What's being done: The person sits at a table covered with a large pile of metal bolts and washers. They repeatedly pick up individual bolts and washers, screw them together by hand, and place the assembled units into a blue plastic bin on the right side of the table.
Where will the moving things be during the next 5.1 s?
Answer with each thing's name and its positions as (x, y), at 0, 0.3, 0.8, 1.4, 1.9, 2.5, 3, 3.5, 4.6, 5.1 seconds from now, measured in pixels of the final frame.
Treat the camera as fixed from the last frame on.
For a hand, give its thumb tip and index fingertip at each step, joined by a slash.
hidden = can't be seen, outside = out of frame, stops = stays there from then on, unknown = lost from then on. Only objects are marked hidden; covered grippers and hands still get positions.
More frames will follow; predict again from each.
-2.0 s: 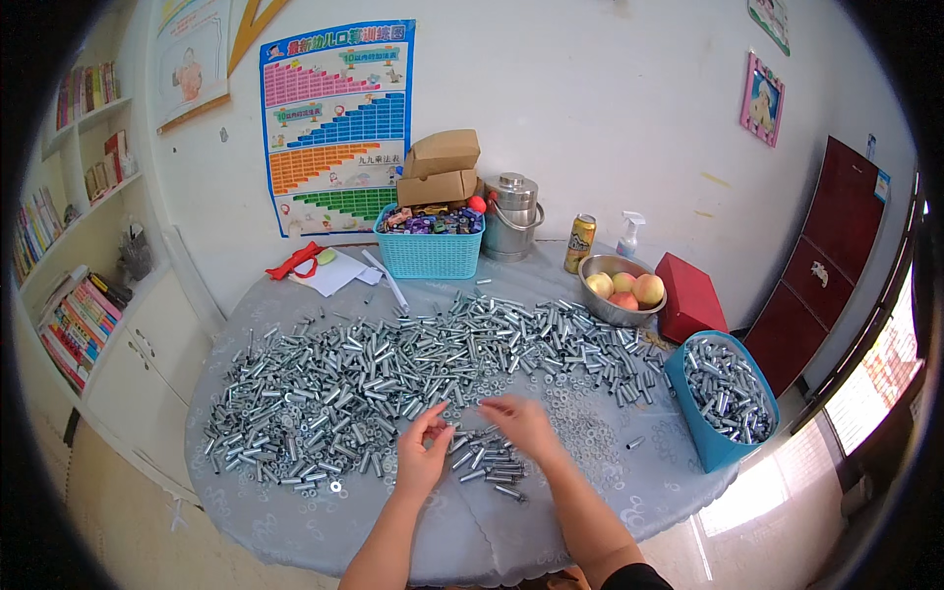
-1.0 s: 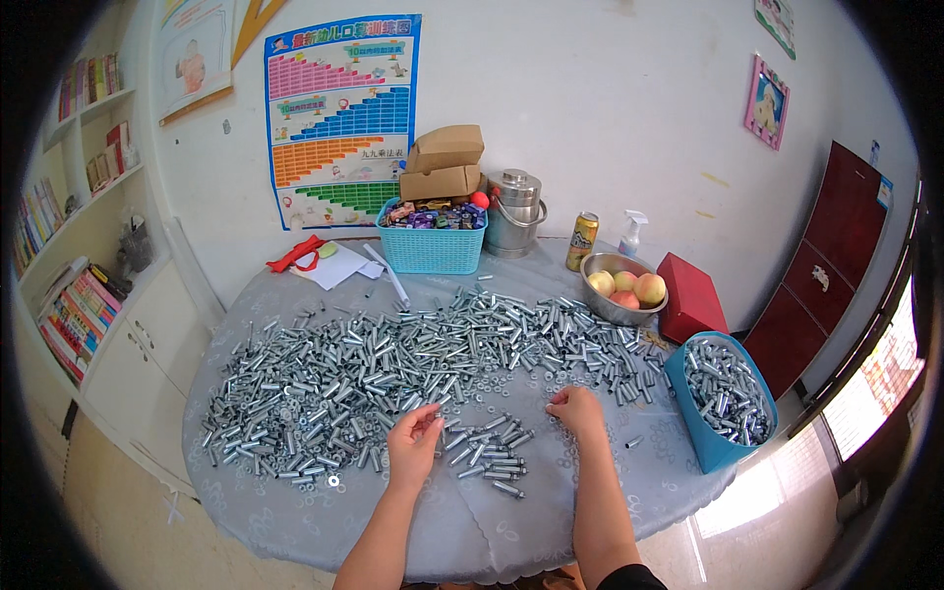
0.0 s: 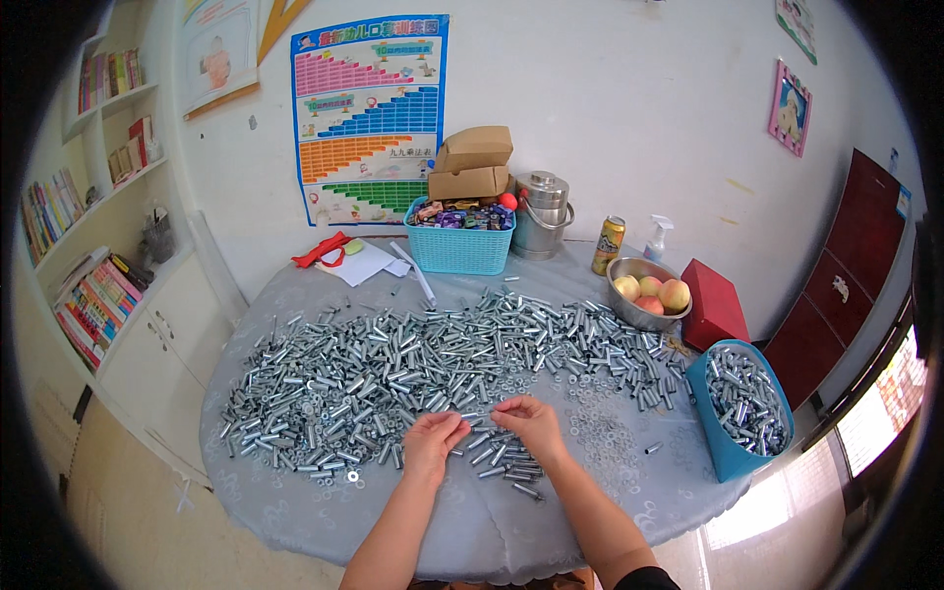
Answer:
silver bolt with sleeve: (468, 417) (469, 418) (466, 418) (464, 415) (475, 416) (468, 415) (470, 415) (481, 422) (498, 448) hidden
small hex nut: hidden hidden hidden (513, 409) (491, 407) (481, 408) (482, 411) (493, 419) hidden hidden
left hand: (454, 417)/(452, 415) (456, 419)/(455, 416) (457, 420)/(457, 419) (452, 417)/(452, 412) (461, 421)/(463, 420) (456, 418)/(457, 416) (458, 419)/(459, 417) (472, 425)/(470, 419) (504, 445)/(497, 443) (467, 422)/(463, 422)
right hand: (496, 416)/(498, 408) (489, 419)/(491, 412) (502, 405)/(499, 400) (514, 411)/(524, 400) (497, 414)/(495, 403) (507, 400)/(496, 415) (512, 394)/(496, 404) (498, 413)/(493, 413) (501, 385)/(518, 375) (492, 392)/(500, 386)

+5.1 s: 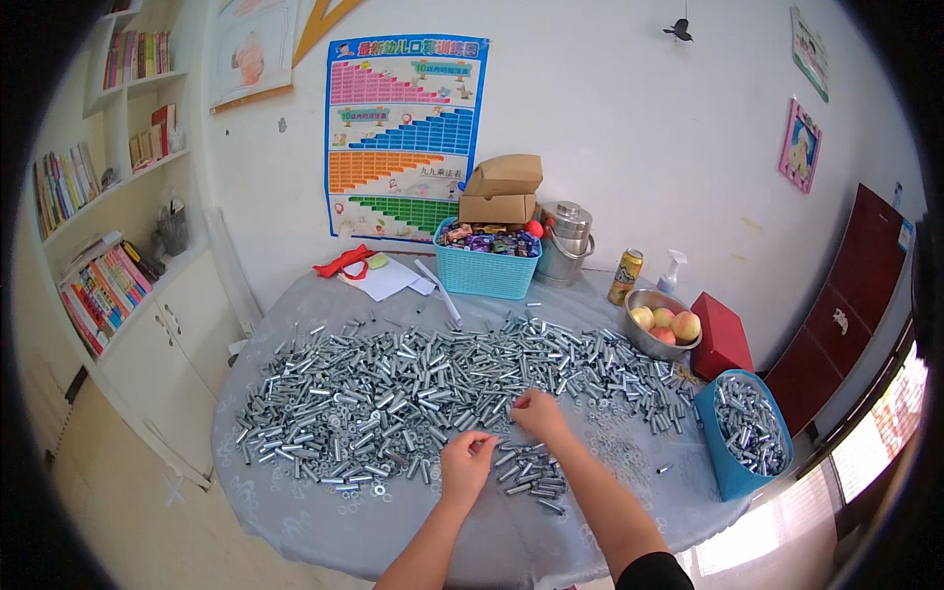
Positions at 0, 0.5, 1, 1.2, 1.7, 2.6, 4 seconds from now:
silver threaded bolt: (513, 410) (513, 418) (505, 441) (501, 440) (492, 439) (481, 434) (480, 437)
small flat washer: hidden hidden hidden hidden hidden (570, 424) (532, 429)
right hand: (513, 413)/(521, 407) (510, 424)/(516, 414) (514, 440)/(513, 432) (523, 430)/(526, 409) (509, 442)/(504, 432) (569, 432)/(575, 425) (533, 431)/(537, 428)

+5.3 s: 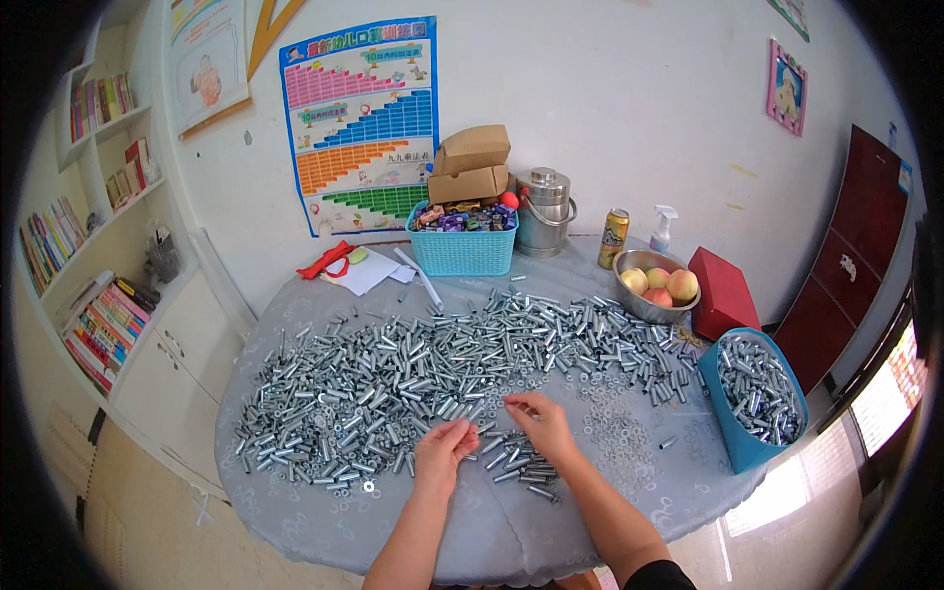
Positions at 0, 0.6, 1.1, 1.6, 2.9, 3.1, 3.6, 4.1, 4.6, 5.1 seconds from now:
silver threaded bolt: (472, 423) (471, 419) (475, 420) (488, 426) (460, 420) (482, 443) hidden hidden hidden hidden
silver metal sleeve: (468, 426) (468, 422) (472, 423) (485, 428) (457, 422) (481, 443) hidden hidden hidden hidden
small hex nut: hidden (500, 414) (508, 408) (502, 422) (472, 414) hidden hidden hidden hidden hidden
silver threaded bolt: hidden hidden hidden hidden hidden hidden hidden hidden (483, 372) (478, 422)
left hand: (468, 426)/(471, 425) (460, 423)/(463, 420) (463, 424)/(466, 423) (473, 429)/(474, 428) (455, 423)/(454, 422) (475, 439)/(472, 436) (449, 435)/(449, 430) (464, 457)/(463, 448) (459, 429)/(453, 419) (461, 424)/(460, 417)
right hand: (510, 411)/(507, 402) (504, 419)/(499, 409) (507, 415)/(506, 406) (505, 414)/(505, 420) (514, 400)/(505, 412) (519, 400)/(515, 405) (513, 409)/(512, 402) (519, 389)/(517, 382) (485, 379)/(485, 373) (490, 411)/(496, 390)

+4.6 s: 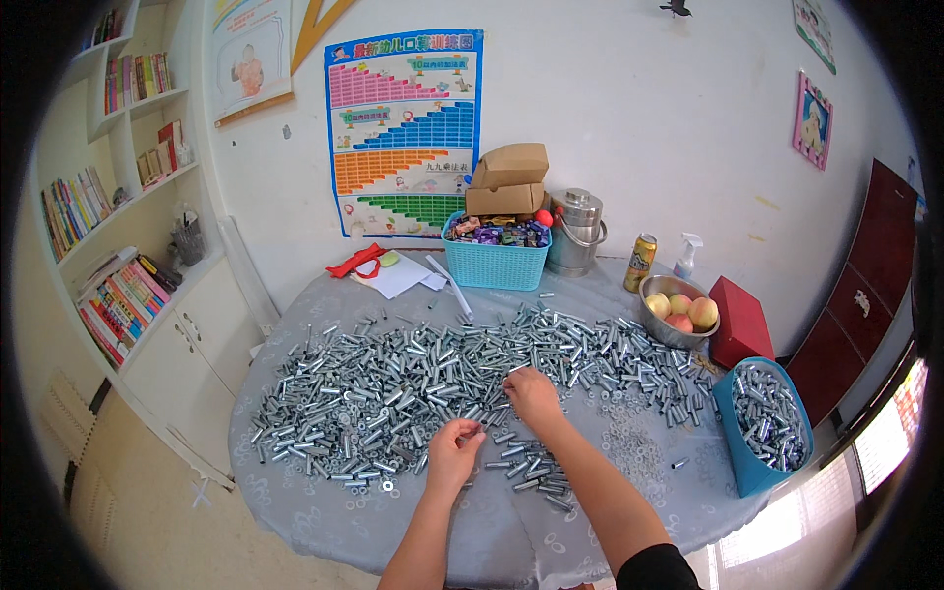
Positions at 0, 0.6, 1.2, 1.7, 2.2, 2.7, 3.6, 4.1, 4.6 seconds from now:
silver threaded bolt: (507, 383) (502, 430) (485, 426) (475, 422) (477, 424) (486, 429) (493, 427) (495, 429) (501, 428)
silver metal sleeve: (476, 429) (482, 432) (483, 426) (475, 422) (475, 424) (483, 429) (489, 430) (490, 430) (498, 430)
small hex nut: hidden hidden hidden hidden hidden hidden (538, 420) (543, 412) (517, 419)
right hand: (509, 390)/(510, 384) (514, 421)/(522, 401) (523, 422)/(520, 418) (517, 438)/(521, 428) (513, 428)/(517, 425) (504, 431)/(504, 424) (539, 424)/(544, 418) (542, 415)/(544, 413) (523, 419)/(522, 416)

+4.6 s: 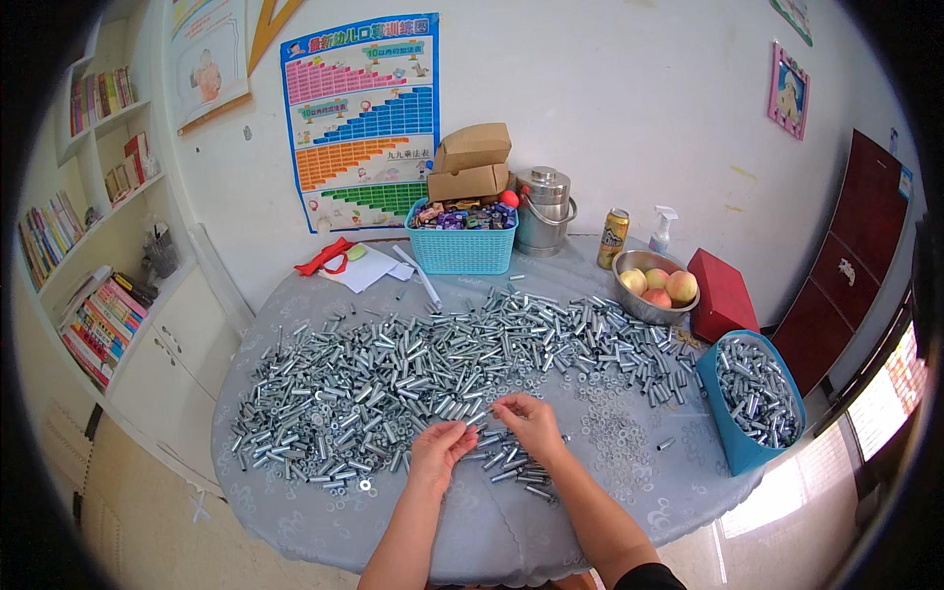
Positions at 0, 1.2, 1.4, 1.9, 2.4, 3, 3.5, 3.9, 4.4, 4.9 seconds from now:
silver threaded bolt: (475, 419) (472, 423) (473, 423) (469, 420) (477, 421) (470, 419) (469, 415) (499, 433) (495, 456) hidden
silver metal sleeve: (472, 420) (467, 425) (469, 425) (464, 423) (473, 422) (465, 421) (465, 417) (495, 435) (492, 456) hidden
silver threaded bolt: hidden hidden hidden hidden hidden hidden hidden hidden (512, 377) (537, 391)
left hand: (459, 426)/(461, 424) (456, 424)/(460, 423) (456, 425)/(460, 424) (453, 424)/(458, 423) (462, 424)/(464, 421) (454, 422)/(455, 420) (456, 419)/(458, 417) (491, 440)/(487, 434) (508, 458)/(499, 452) (457, 427)/(451, 426)
right hand: (497, 408)/(496, 405) (494, 421)/(495, 409) (492, 421)/(495, 411) (493, 411)/(490, 401) (503, 402)/(502, 416) (502, 401)/(489, 410) (500, 402)/(492, 397) (512, 410)/(510, 418) (508, 381)/(512, 372) (534, 393)/(540, 390)

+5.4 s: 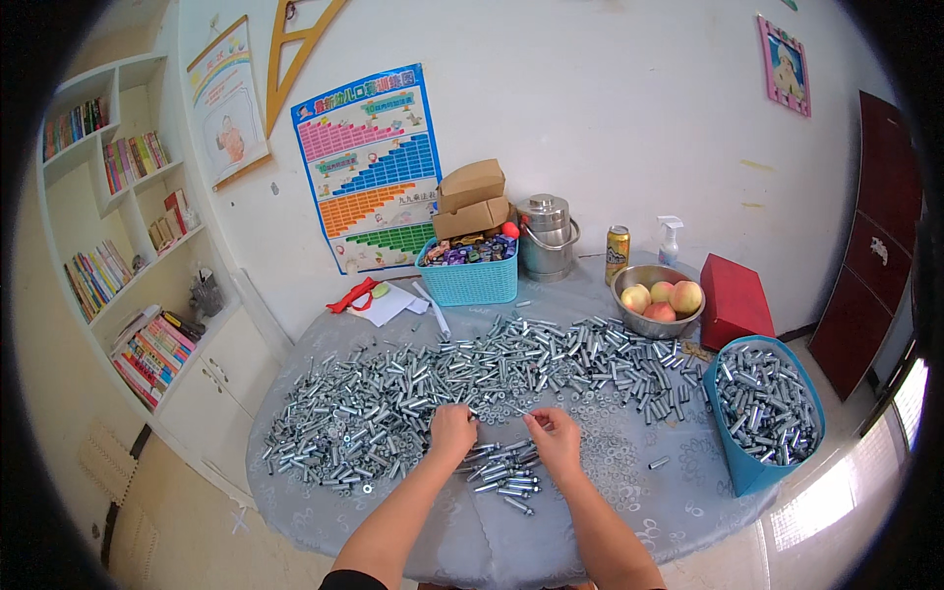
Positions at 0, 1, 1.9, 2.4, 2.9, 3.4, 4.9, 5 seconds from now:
silver threaded bolt: (535, 417) (498, 435) (470, 428) (468, 425) (467, 424) (468, 426) (481, 429) (482, 428)
silver metal sleeve: (472, 416) (484, 437) (470, 428) (468, 425) (467, 424) (467, 426) (477, 431) (478, 430)
small flat washer: hidden hidden hidden (583, 446) (530, 429) (530, 437) hidden hidden
right hand: (528, 418)/(534, 416) (510, 439)/(511, 433) (579, 453)/(584, 444) (580, 453)/(590, 444) (530, 437)/(534, 428) (530, 438)/(535, 432) (534, 406)/(537, 398) (542, 407)/(544, 400)

